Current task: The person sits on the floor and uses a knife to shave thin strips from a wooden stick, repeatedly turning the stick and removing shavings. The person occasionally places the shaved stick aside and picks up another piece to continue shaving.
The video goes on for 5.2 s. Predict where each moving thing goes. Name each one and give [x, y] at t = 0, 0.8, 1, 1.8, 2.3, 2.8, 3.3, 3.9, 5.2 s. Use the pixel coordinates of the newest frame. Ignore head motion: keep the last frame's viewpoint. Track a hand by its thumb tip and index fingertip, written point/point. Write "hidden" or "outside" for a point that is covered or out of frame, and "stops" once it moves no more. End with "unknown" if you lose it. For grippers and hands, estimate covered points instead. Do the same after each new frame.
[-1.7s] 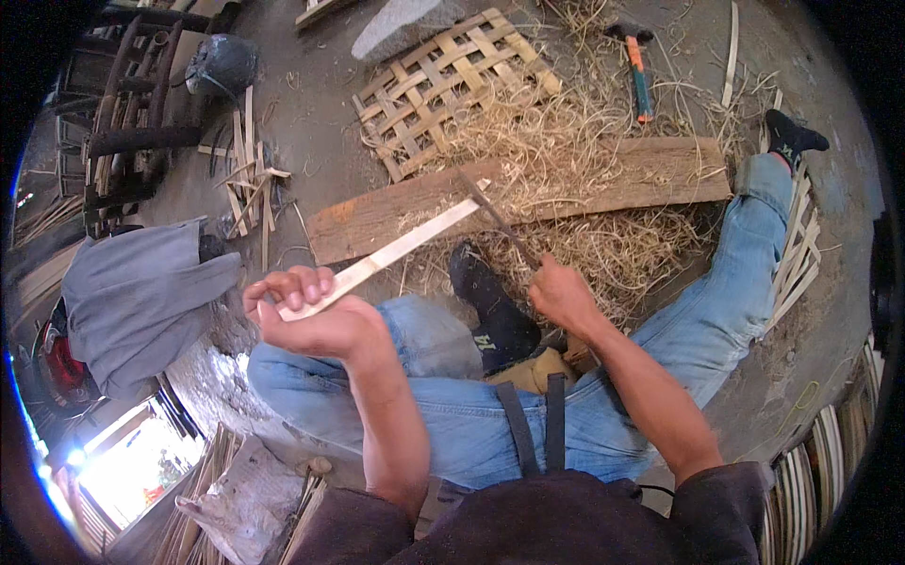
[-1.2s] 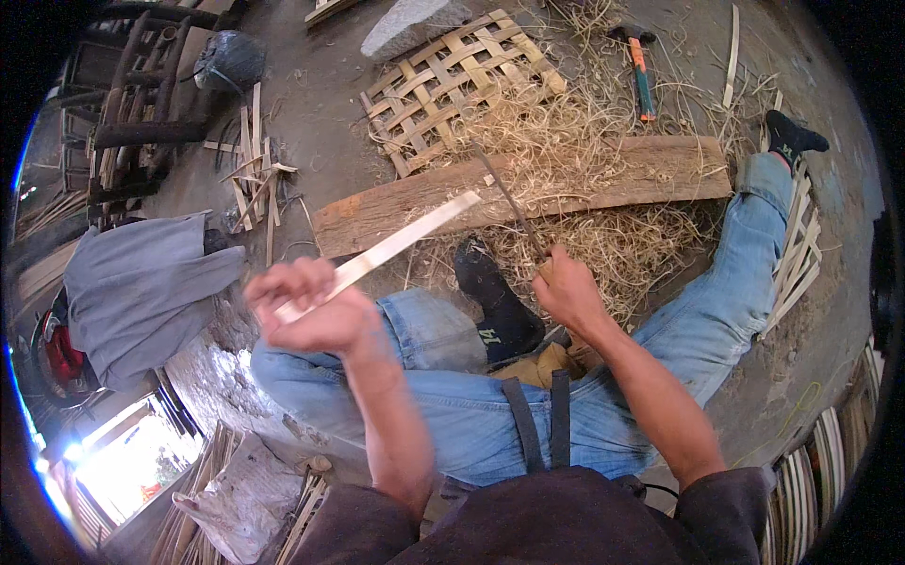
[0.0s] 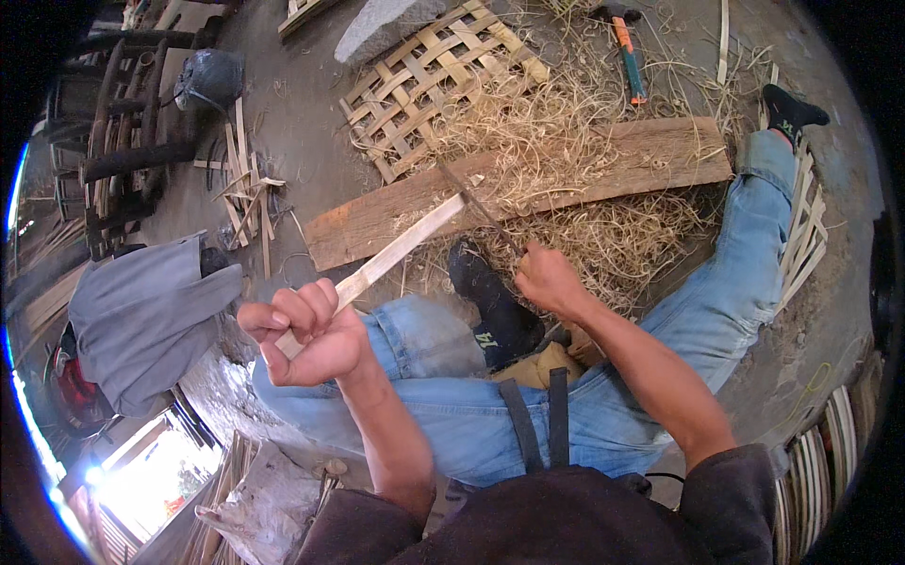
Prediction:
long knife with wooden handle: [503, 232] [392, 314] [392, 324] [513, 244] [518, 238] [511, 239] [516, 240] [444, 257] [551, 164]
flat bamboo strip: [382, 264] [381, 266] [385, 260] [387, 260] [381, 263] [371, 252] [365, 252] [372, 268] [464, 248]
left hand: [258, 351]/[277, 324] [264, 315]/[267, 314] [267, 310]/[267, 312] [257, 311]/[260, 310] [262, 307]/[267, 309] [251, 314]/[255, 313] [246, 318]/[254, 319] [258, 337]/[269, 327] [346, 394]/[366, 368]
right hand: [518, 273]/[529, 261] [427, 366]/[444, 344] [430, 361]/[447, 343] [524, 287]/[539, 270] [537, 277]/[548, 262] [536, 278]/[547, 261] [536, 280]/[548, 265] [470, 302]/[480, 281] [489, 198]/[495, 186]

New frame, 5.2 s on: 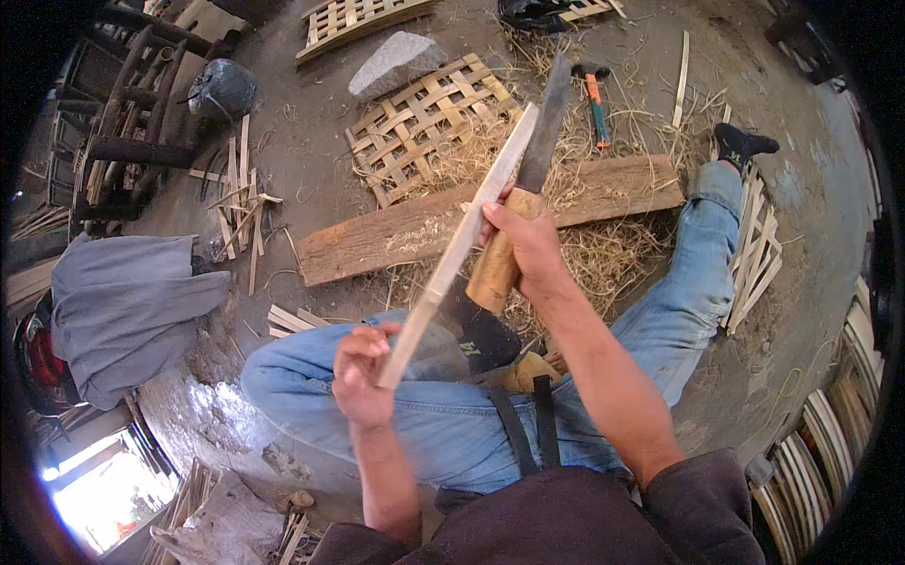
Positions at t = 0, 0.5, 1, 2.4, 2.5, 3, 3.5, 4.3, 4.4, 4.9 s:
long knife with wooden handle: [529, 184] [513, 190] [479, 260] [464, 285] [421, 313] [420, 298] [446, 281] [442, 285] [408, 306] [415, 312]
flat bamboo strip: [461, 243] [389, 203] [397, 218] [394, 253] [395, 255] [397, 250] [400, 249] [385, 245] [388, 245] [401, 247]
left hand: [348, 370]/[367, 350] [387, 184]/[383, 176] [366, 196]/[356, 169] [268, 323]/[314, 274] [265, 332]/[311, 285] [254, 328]/[291, 294] [254, 323]/[288, 293] [251, 304]/[266, 260] [259, 306]/[272, 259] [286, 320]/[283, 271]
right hand: [480, 208]/[484, 201] [463, 235]/[482, 216] [486, 305]/[503, 284] [477, 334]/[490, 312] [445, 357]/[459, 333] [437, 338]/[447, 318] [461, 311]/[471, 294] [449, 339]/[470, 320] [427, 366]/[445, 339] [438, 366]/[447, 341]

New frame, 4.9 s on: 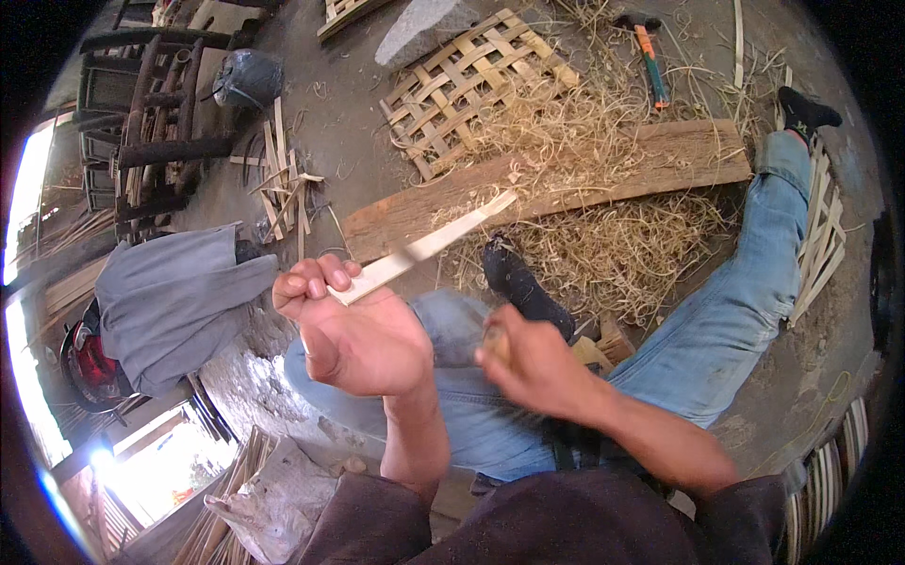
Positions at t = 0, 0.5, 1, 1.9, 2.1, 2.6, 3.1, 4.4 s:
long knife with wooden handle: [457, 302] [470, 292] [473, 266] [546, 238] [554, 237] [522, 258] [557, 257] [653, 106]
flat bamboo strip: [424, 247] [431, 240] [427, 233] [422, 252] [354, 265] [425, 314] [376, 266] [559, 135]
left hand: [299, 340]/[298, 283] [289, 335]/[293, 293] [270, 325]/[280, 286] [256, 320]/[269, 305] [194, 385]/[205, 374] [216, 346]/[226, 338] [230, 328]/[243, 315] [411, 220]/[416, 223]
right hand: [478, 362]/[491, 332] [500, 334]/[505, 307] [515, 304]/[524, 282] [560, 276]/[573, 263] [566, 272]/[579, 254] [537, 247]/[518, 234] [565, 245]/[574, 245] [608, 105]/[613, 110]

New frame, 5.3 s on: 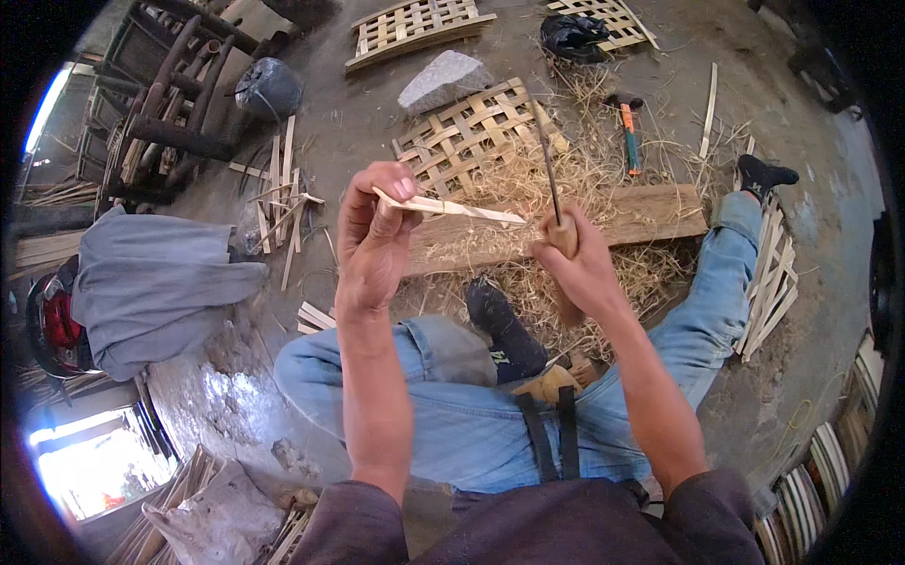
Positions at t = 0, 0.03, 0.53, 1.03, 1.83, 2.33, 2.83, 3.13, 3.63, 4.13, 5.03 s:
long knife with wooden handle: [557, 212] [555, 215] [527, 292] [478, 327] [482, 302] [490, 303] [486, 304] [506, 300] [509, 286] [501, 278] [517, 263]
flat bamboo strip: [450, 209] [451, 210] [470, 227] [474, 241] [476, 236] [454, 235] [462, 240] [464, 247] [450, 250] [418, 224] [427, 251]
left hand: [398, 200]/[409, 192] [394, 205]/[405, 198] [399, 214]/[421, 207] [409, 245]/[400, 226] [407, 246]/[387, 241] [380, 237]/[367, 243] [370, 249]/[364, 250] [373, 256]/[366, 253] [341, 251]/[341, 233] [312, 247]/[333, 224] [289, 300]/[304, 300]
right hand: [530, 245]/[542, 227] [539, 255]/[552, 237] [536, 347]/[544, 315] [498, 388]/[511, 352] [496, 353]/[508, 335] [501, 340]/[513, 326] [508, 346]/[521, 331] [515, 334]/[528, 330] [521, 311]/[535, 317] [506, 300]/[522, 305] [502, 303]/[512, 272]

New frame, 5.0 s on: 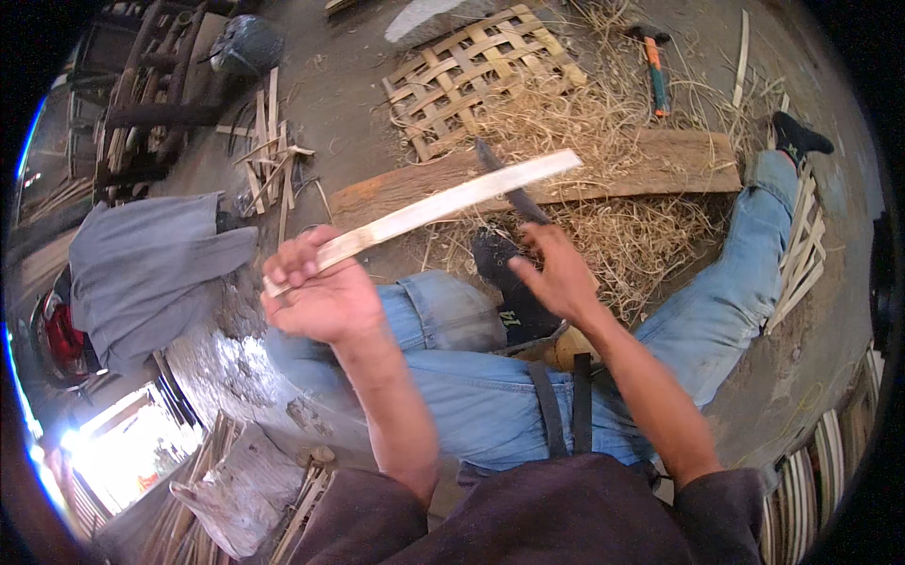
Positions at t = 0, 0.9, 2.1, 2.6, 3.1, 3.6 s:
flat bamboo strip: [421, 213] [476, 239] [600, 232] [799, 273] hidden hidden
left hand: [265, 286]/[281, 284] [343, 239]/[378, 234] [394, 239]/[406, 218] [497, 207]/[504, 192] [817, 133]/[803, 103] unknown
right hand: [514, 263]/[526, 228] [464, 263]/[460, 273] [576, 240]/[555, 236] [784, 294]/[785, 297] [778, 293]/[784, 287] [748, 313]/[769, 283]

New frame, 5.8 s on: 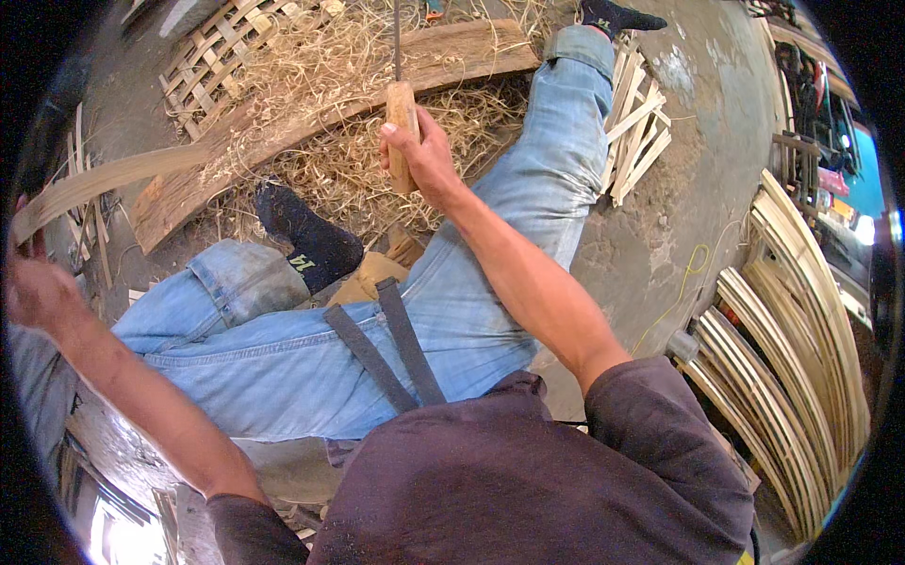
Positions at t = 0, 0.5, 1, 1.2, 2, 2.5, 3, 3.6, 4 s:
long knife with wooden handle: [399, 85] [360, 136] [308, 174] [303, 180] [248, 193] [246, 157] [248, 159] [247, 149] [250, 143]
flat bamboo strip: hidden [153, 135] [158, 142] [155, 149] [136, 120] [144, 91] [155, 84] [138, 78] [141, 86]
right hand: [385, 133]/[392, 115] [367, 181]/[370, 148] [338, 208]/[341, 174] [334, 218]/[337, 184] [277, 235]/[284, 188] [252, 189]/[272, 160] [249, 191]/[282, 178] [255, 185]/[292, 175] [255, 176]/[291, 167]

